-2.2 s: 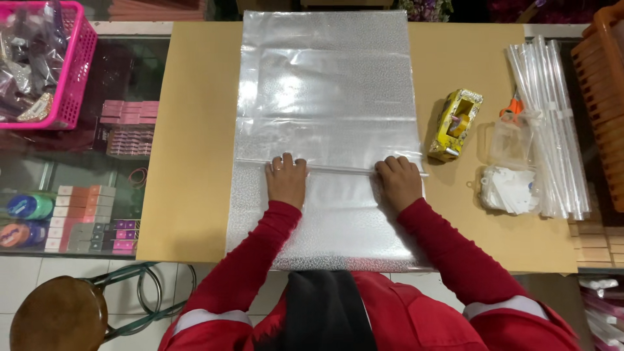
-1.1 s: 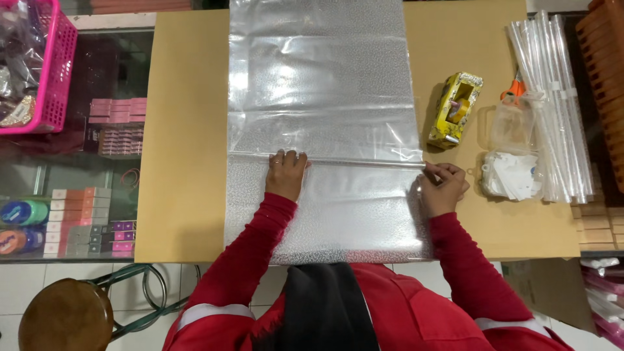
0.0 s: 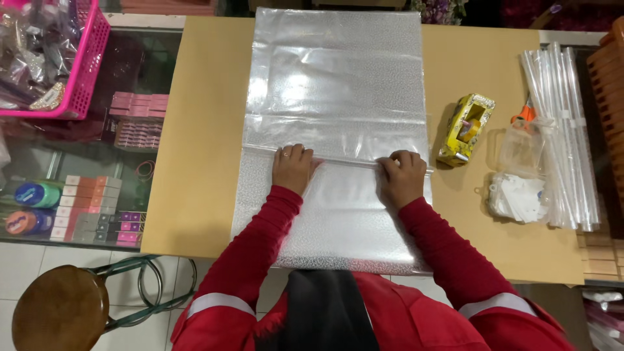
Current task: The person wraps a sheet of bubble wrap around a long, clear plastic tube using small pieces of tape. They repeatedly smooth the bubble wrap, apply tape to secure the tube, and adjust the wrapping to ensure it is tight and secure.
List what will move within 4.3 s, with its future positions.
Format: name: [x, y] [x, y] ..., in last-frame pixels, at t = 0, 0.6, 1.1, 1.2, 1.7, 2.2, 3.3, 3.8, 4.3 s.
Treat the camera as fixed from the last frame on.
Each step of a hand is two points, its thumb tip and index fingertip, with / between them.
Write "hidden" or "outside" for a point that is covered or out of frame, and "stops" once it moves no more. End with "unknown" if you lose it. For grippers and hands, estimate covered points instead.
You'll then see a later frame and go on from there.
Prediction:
clear plastic wrapping sheet: [337, 159] [338, 150] [340, 139] [340, 136] [340, 128] [340, 118] [337, 124] [343, 146] [336, 158]
left hand: [318, 160]/[309, 154] [319, 153]/[309, 142] [316, 134]/[308, 133] [318, 142]/[311, 128] [304, 129]/[305, 122] [308, 121]/[307, 107] [299, 125]/[295, 117] [313, 148]/[308, 145] [326, 165]/[318, 160]
right hand: [382, 166]/[382, 163] [380, 156]/[383, 156] [384, 146]/[389, 145] [387, 142]/[391, 142] [388, 136]/[392, 131] [395, 121]/[396, 122] [389, 130]/[400, 127] [387, 152]/[411, 146] [420, 131]/[441, 110]

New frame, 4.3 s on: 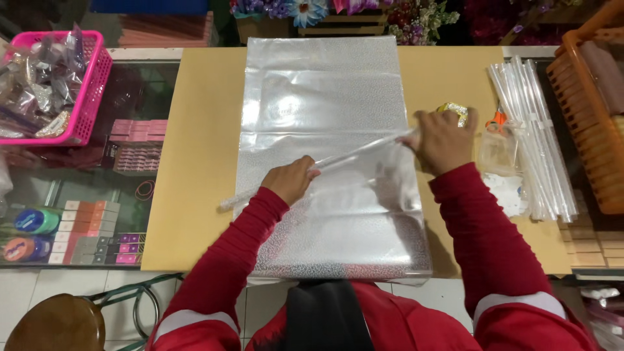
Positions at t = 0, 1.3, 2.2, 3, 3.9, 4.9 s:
clear plastic wrapping sheet: [327, 166] [356, 183] [348, 178] [351, 165] [351, 162] [347, 162]
small white paper label: hidden hidden [493, 189] [422, 160] [367, 168] [365, 165]
left hand: [317, 172]/[310, 169] [342, 199]/[346, 201] [341, 192]/[341, 194] [347, 179]/[348, 179] [350, 174]/[349, 171] [346, 172]/[347, 170]
right hand: [401, 136]/[418, 116] [454, 125]/[430, 132] [488, 195]/[494, 195] [420, 164]/[421, 144] [372, 174]/[375, 166] [372, 168]/[372, 162]

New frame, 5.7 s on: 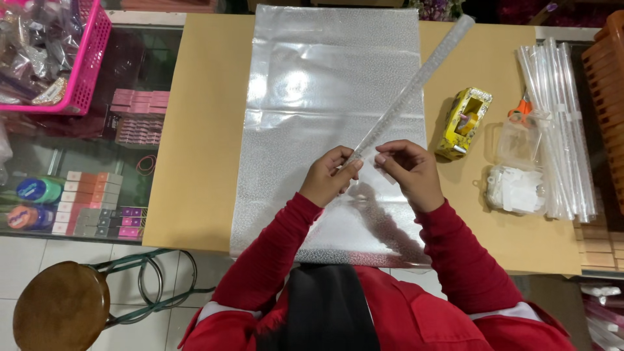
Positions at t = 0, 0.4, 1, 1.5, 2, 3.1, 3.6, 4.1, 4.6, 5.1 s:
clear plastic wrapping sheet: [363, 149] [366, 151] [368, 147] [377, 146] [391, 158] [366, 135] [362, 143] [361, 144] [363, 143] [354, 139]
small white paper label: [371, 156] [368, 154] [369, 148] [378, 147] hidden [365, 135] [362, 143] [361, 145] [363, 144] [354, 139]
left hand: [359, 164]/[359, 162] [360, 166]/[356, 157] [364, 158]/[357, 150] [374, 157]/[369, 153] [384, 164]/[385, 158] [360, 148]/[356, 138] [354, 155]/[357, 141] [356, 146]/[357, 148] [361, 148]/[359, 147] [351, 144]/[349, 141]
right hand: [375, 157]/[378, 149] [374, 154]/[390, 145] [369, 146]/[396, 137] [382, 150]/[393, 131] [395, 154]/[382, 128] [370, 139]/[375, 142] [369, 144]/[378, 139] [364, 147]/[379, 127] [368, 144]/[384, 126] [470, 149]/[474, 150]

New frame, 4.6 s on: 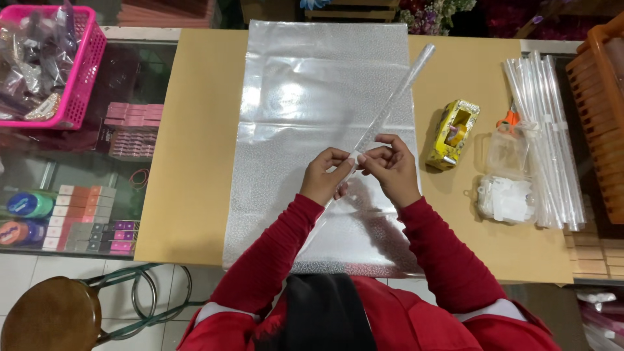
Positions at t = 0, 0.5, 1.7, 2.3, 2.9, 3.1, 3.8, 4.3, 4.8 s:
clear plastic wrapping sheet: [355, 156] [346, 152] [350, 160] [348, 161] [344, 162] [348, 161] [350, 165] [348, 165] [346, 169]
small white paper label: [355, 157] [346, 152] [349, 161] [347, 161] [344, 162] [348, 161] [351, 165] [349, 165] [347, 170]
small piece of clear tape: hidden hidden hidden hidden [428, 168] [383, 169] [359, 168] [353, 167] hidden
left hand: [353, 161]/[351, 160] [343, 157]/[341, 155] [346, 167]/[344, 163] [345, 168]/[343, 164] [340, 168]/[338, 165] [344, 167]/[343, 164] [346, 174]/[344, 165] [345, 174]/[342, 166] [342, 163]/[338, 172]
right hand: [360, 157]/[375, 140] [461, 161]/[465, 162] [450, 167]/[457, 170] [450, 167]/[448, 173] [430, 167]/[430, 168] [388, 169]/[386, 167] [360, 169]/[380, 150] [355, 171]/[375, 147] [351, 177]/[356, 164]

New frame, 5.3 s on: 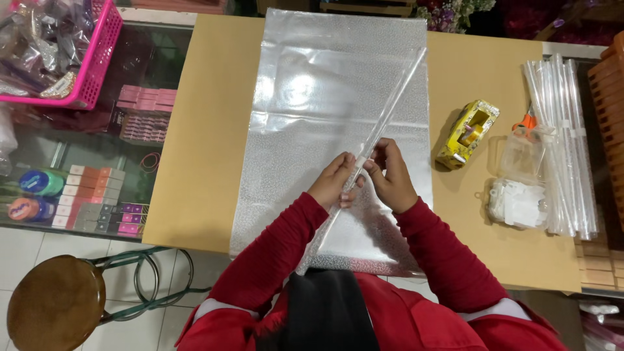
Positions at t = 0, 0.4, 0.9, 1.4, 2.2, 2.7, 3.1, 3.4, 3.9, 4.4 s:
clear plastic wrapping sheet: [362, 162] [381, 152] [413, 112] [578, 90] [578, 145] hidden hidden hidden hidden hidden
clear plastic wrapping sheet: hidden hidden hidden [339, 152] [337, 160] [339, 173] [338, 155] [340, 151] [343, 133] [341, 120]
small white paper label: [362, 162] [380, 152] [412, 112] hidden hidden hidden hidden hidden hidden hidden
left hand: [354, 156]/[358, 165] [367, 193]/[362, 184] [356, 176]/[366, 175] [328, 172]/[323, 152] [329, 172]/[323, 153] [320, 166]/[318, 165] [298, 178]/[302, 147] [300, 148]/[299, 145] [286, 127]/[286, 122] [323, 154]/[323, 141]
right hand: [362, 159]/[368, 147] [387, 142]/[389, 150] [358, 172]/[361, 167] [582, 168]/[604, 167] [383, 252]/[383, 243] [391, 224]/[389, 228] [396, 149]/[397, 149] [398, 217]/[398, 155] [426, 158]/[430, 147] [424, 97]/[432, 98]

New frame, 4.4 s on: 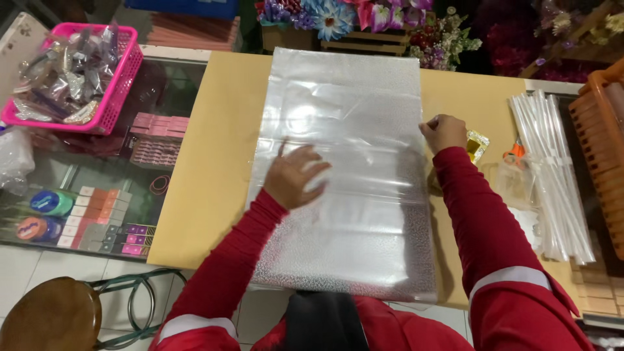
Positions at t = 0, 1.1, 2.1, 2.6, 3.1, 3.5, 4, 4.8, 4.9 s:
left hand: [328, 177]/[328, 165] [328, 197]/[317, 192] [328, 193]/[327, 176] [328, 195]/[327, 176] [330, 194]/[320, 192] [322, 212]/[316, 200] [316, 206]/[312, 206] [314, 203]/[316, 200] [311, 203]/[316, 201]
right hand: [420, 126]/[428, 127] [381, 199]/[380, 197] [377, 195]/[383, 175] [367, 216]/[371, 200] [371, 212]/[375, 205] [371, 213]/[376, 201] [379, 207]/[384, 209] [381, 209]/[381, 207] [379, 209]/[377, 210]

